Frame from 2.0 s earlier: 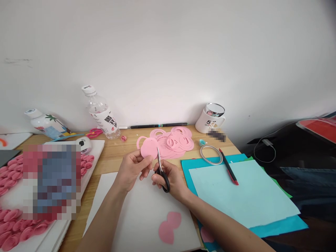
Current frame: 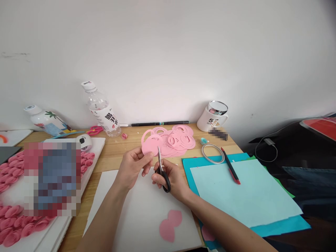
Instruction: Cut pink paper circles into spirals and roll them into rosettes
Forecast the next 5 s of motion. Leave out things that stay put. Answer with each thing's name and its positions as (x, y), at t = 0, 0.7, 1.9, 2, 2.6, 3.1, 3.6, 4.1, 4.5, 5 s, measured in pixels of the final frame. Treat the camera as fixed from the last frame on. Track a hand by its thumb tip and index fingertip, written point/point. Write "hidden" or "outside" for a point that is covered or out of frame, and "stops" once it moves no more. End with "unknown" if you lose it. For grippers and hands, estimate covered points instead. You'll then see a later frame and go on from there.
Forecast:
left hand: (154, 153)/(150, 159) (157, 157)/(153, 163) (155, 156)/(151, 160) (154, 155)/(150, 160) (157, 156)/(150, 167) (157, 159)/(154, 165) (156, 156)/(152, 162) (155, 153)/(152, 159) (158, 159)/(156, 164) (157, 158)/(154, 164)

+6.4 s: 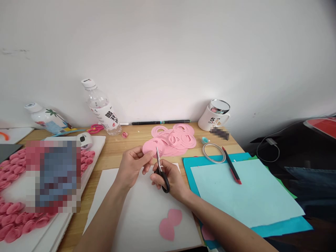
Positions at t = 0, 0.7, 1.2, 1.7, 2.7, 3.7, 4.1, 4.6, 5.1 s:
black-handled scissors: (161, 174) (163, 172) (163, 172) (162, 173) (163, 173) (186, 154) (193, 147) outside (239, 237)
pink paper circle cut into a spiral: (152, 148) (154, 148) (154, 148) (153, 148) (154, 151) (168, 147) (174, 146) (171, 147) (171, 147)
pink paper centre offcut: hidden hidden hidden hidden hidden (169, 221) (186, 235) stops
small pink paper petal: (208, 232) (208, 232) (208, 232) (208, 232) (208, 232) (208, 232) (208, 232) (208, 232) (208, 243)
left hand: (155, 153)/(152, 159) (157, 156)/(154, 159) (154, 155)/(151, 157) (155, 152)/(151, 158) (157, 157)/(152, 162) (165, 228)/(162, 234) (166, 222)/(173, 219) (160, 194)/(160, 193) (158, 188)/(160, 190)

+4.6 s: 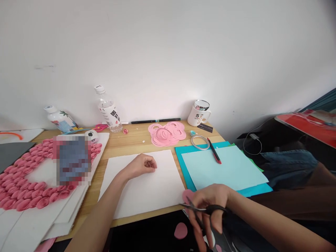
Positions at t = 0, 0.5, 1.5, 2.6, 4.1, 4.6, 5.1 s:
black-handled scissors: (206, 212) (205, 177) (193, 152) stops
pink paper circle cut into a spiral: (164, 134) (164, 134) (164, 134) (154, 120) (142, 125) (138, 131) (141, 135)
pink paper spiral strip: hidden hidden hidden hidden (150, 127) (146, 125) (135, 132)
small pink paper petal: (188, 196) (193, 203) (191, 201) hidden hidden hidden hidden
left hand: (156, 170)/(156, 170) (155, 166)/(156, 168) (158, 155)/(160, 157) (149, 118)/(149, 121) (131, 124)/(143, 123) (139, 127)/(142, 127) (144, 132)/(146, 130)
right hand: (216, 222)/(198, 223) (209, 192)/(193, 188) (201, 212)/(190, 208) (194, 186)/(186, 189) (150, 120)/(150, 124) (151, 120)/(152, 125) (150, 117)/(150, 115)

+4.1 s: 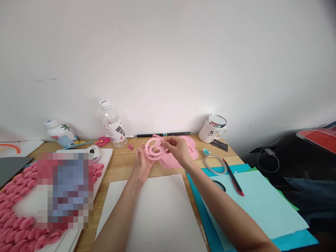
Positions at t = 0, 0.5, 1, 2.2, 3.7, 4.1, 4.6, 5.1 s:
pink paper circle cut into a spiral: (154, 148) (149, 154) (151, 159) (130, 146) (140, 151) (140, 149) (138, 150) (143, 152)
pink paper spiral strip: (161, 148) (156, 144) (143, 153) (146, 154) (156, 166) (158, 174) (166, 137) (169, 146)
left hand: (141, 146)/(154, 142) (148, 147)/(152, 147) (154, 152)/(156, 150) (129, 146)/(128, 139) (149, 152)/(146, 148) (149, 150)/(145, 148) (146, 150)/(141, 147) (148, 149)/(147, 148)
right hand: (162, 141)/(162, 144) (163, 141)/(163, 144) (163, 138)/(162, 134) (150, 146)/(145, 145) (164, 145)/(161, 150) (160, 167)/(152, 158) (172, 138)/(174, 140) (174, 135)/(172, 134)

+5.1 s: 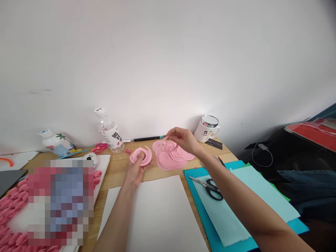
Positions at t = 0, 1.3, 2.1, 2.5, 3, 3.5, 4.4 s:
pink paper circle cut into a spiral: (141, 156) (145, 158) (149, 160) (147, 158) (149, 161) (148, 161) (160, 146)
left hand: (145, 153)/(144, 152) (150, 157)/(152, 150) (143, 152)/(152, 148) (144, 153)/(150, 150) (150, 159)/(150, 156) (148, 157)/(149, 154) (169, 148)/(168, 147)
right hand: (170, 138)/(168, 137) (163, 154)/(162, 146) (159, 154)/(157, 158) (152, 179)/(153, 174) unknown

